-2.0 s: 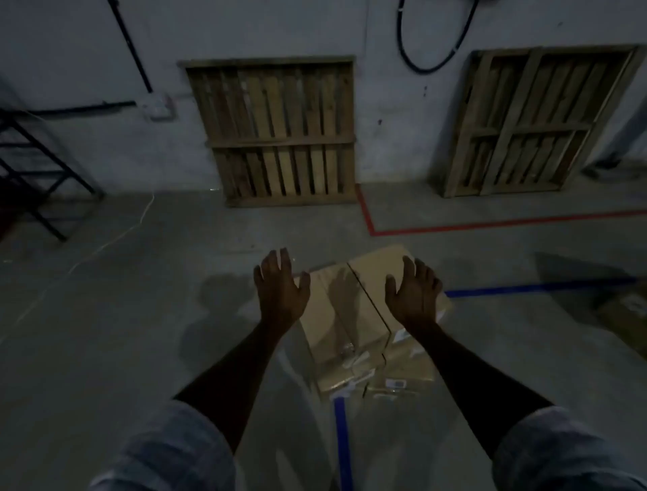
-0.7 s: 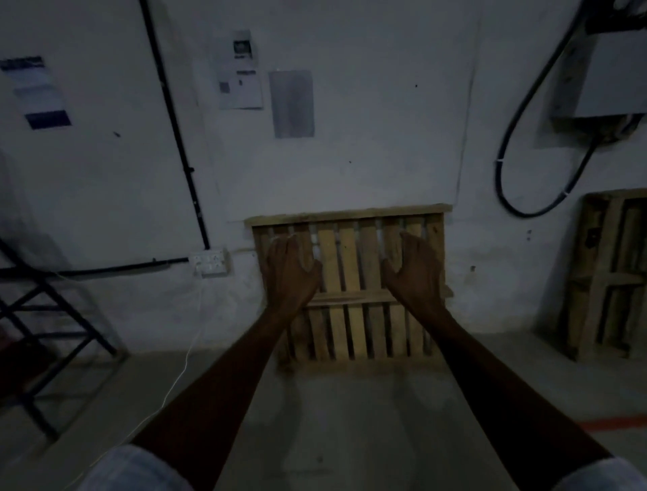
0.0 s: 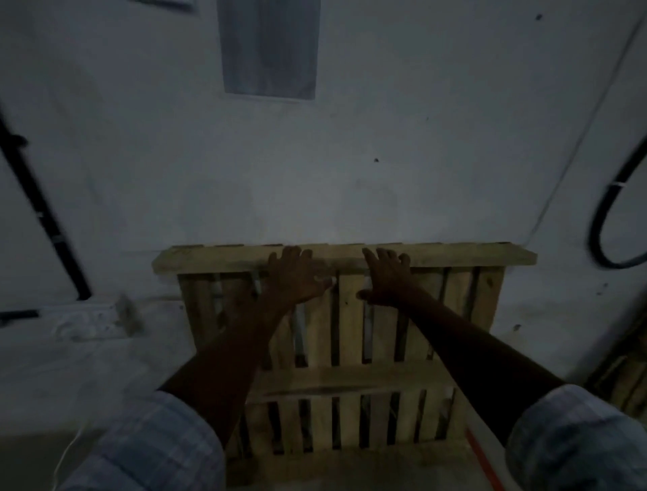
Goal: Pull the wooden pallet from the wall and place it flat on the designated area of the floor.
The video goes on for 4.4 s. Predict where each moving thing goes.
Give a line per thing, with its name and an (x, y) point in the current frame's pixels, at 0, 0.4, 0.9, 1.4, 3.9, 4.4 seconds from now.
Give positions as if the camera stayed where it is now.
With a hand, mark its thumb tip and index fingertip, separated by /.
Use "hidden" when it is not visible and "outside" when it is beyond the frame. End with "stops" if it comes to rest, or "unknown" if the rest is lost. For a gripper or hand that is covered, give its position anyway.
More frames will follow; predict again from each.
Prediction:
wooden pallet: (344, 359) (337, 356) (346, 371) (362, 420) outside outside
left hand: (334, 279)/(309, 251) (335, 254)/(316, 248) (338, 272)/(315, 260) (365, 355)/(319, 375) outside outside
right hand: (356, 295)/(367, 246) (348, 279)/(357, 245) (355, 277)/(365, 268) (374, 353)/(402, 379) outside outside

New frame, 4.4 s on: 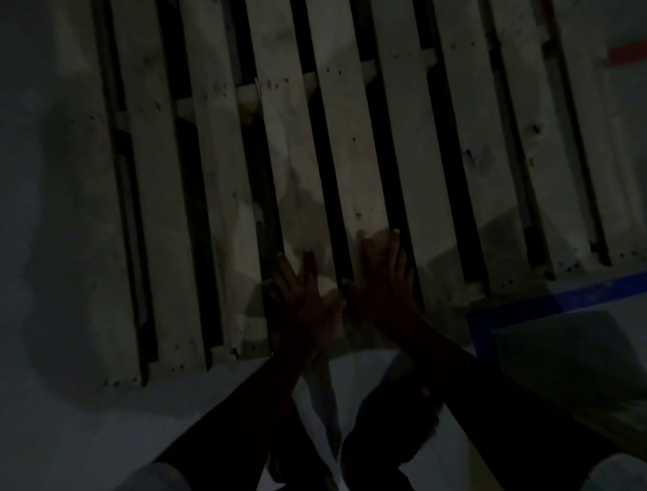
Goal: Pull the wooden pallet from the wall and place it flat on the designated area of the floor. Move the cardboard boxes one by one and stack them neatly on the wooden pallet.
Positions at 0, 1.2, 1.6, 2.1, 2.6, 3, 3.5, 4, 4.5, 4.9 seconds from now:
left hand: (349, 290)/(305, 251) (263, 274)/(236, 242) (269, 270)/(239, 242) (284, 255)/(258, 238) unknown
right hand: (342, 276)/(369, 233) (409, 240)/(431, 210) (407, 240)/(434, 214) (445, 251)/(468, 221) unknown

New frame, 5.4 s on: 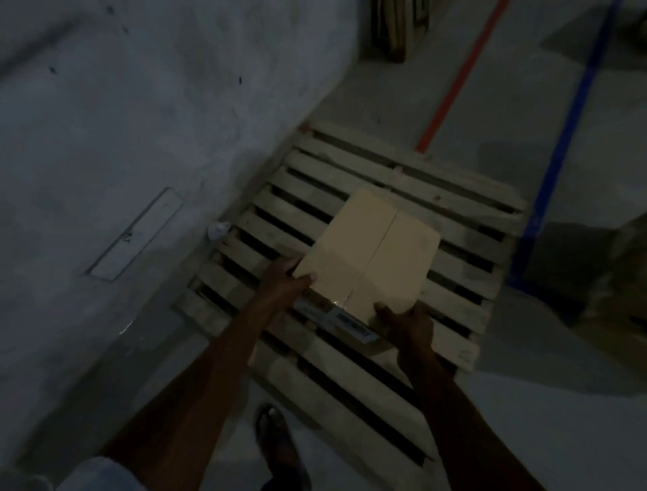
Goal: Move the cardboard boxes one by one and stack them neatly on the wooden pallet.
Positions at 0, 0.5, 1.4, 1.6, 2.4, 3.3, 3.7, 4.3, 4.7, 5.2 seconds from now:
taped cardboard box: (369, 263) (287, 235) (284, 238) stops
taped cardboard box: outside outside outside outside outside outside (644, 321) (477, 208) (482, 222) (447, 272)
left hand: (319, 277)/(311, 264) (241, 252)/(243, 243) (265, 266)/(259, 251) (280, 258)/(271, 249) outside outside outside (387, 183)/(411, 206) (422, 196)/(434, 209) (398, 218)/(412, 235)
right hand: (374, 304)/(394, 304) (276, 267)/(303, 263) (267, 277)/(284, 258) (300, 278)/(307, 272) outside outside outside (576, 251)/(535, 254) (563, 242)/(529, 242) (538, 250)/(501, 257)

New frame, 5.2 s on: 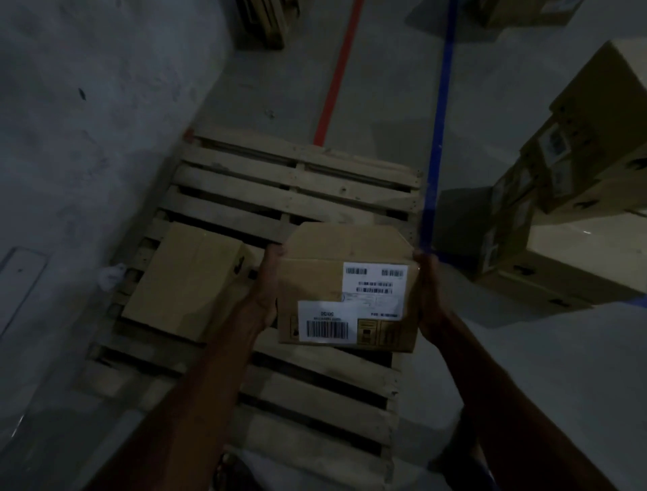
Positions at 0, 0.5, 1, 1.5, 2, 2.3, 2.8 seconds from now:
taped cardboard box: (347, 289) (296, 323) (269, 299) (261, 300) stops
left hand: (286, 247)/(304, 262) (286, 312)/(279, 309) (245, 335)/(241, 326) (229, 336)/(224, 319) (228, 329)/(215, 312) (230, 337)/(222, 316) (326, 304)/(311, 289)
right hand: (418, 252)/(391, 262) (344, 316)/(342, 311) (282, 346)/(292, 326) (275, 358)/(282, 332) (253, 346)/(296, 322) (255, 343)/(276, 323) (338, 316)/(352, 295)

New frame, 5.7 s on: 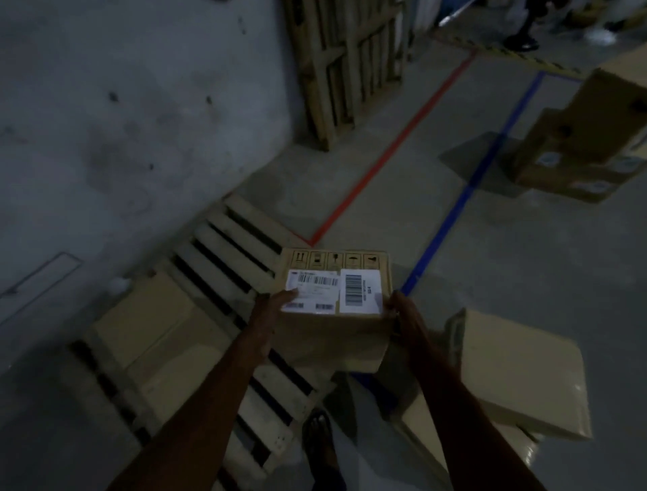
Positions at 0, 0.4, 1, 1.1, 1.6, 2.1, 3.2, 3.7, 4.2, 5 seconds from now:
taped cardboard box: (334, 307) (305, 309) (274, 311) (262, 296) (191, 307) (170, 352) (162, 352) (159, 346) (118, 298) (127, 305)

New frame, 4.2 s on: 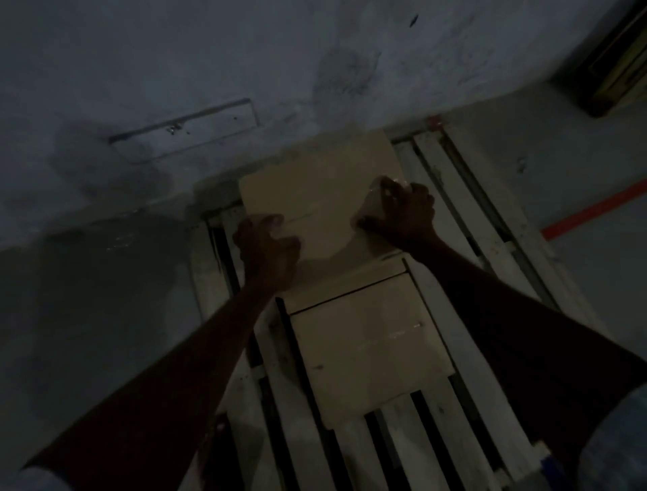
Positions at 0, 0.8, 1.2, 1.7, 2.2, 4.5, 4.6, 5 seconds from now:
taped cardboard box: (329, 211) (331, 227) stops
taped cardboard box: outside outside outside outside outside hidden (628, 444) (435, 364)
left hand: (299, 242)/(283, 229) (308, 252)/(292, 240) (310, 254)/(292, 237) (345, 267)/(323, 241) outside unknown
right hand: (359, 224)/(387, 183) (363, 235)/(390, 196) (362, 226)/(387, 201) (361, 258)/(372, 230) outside unknown

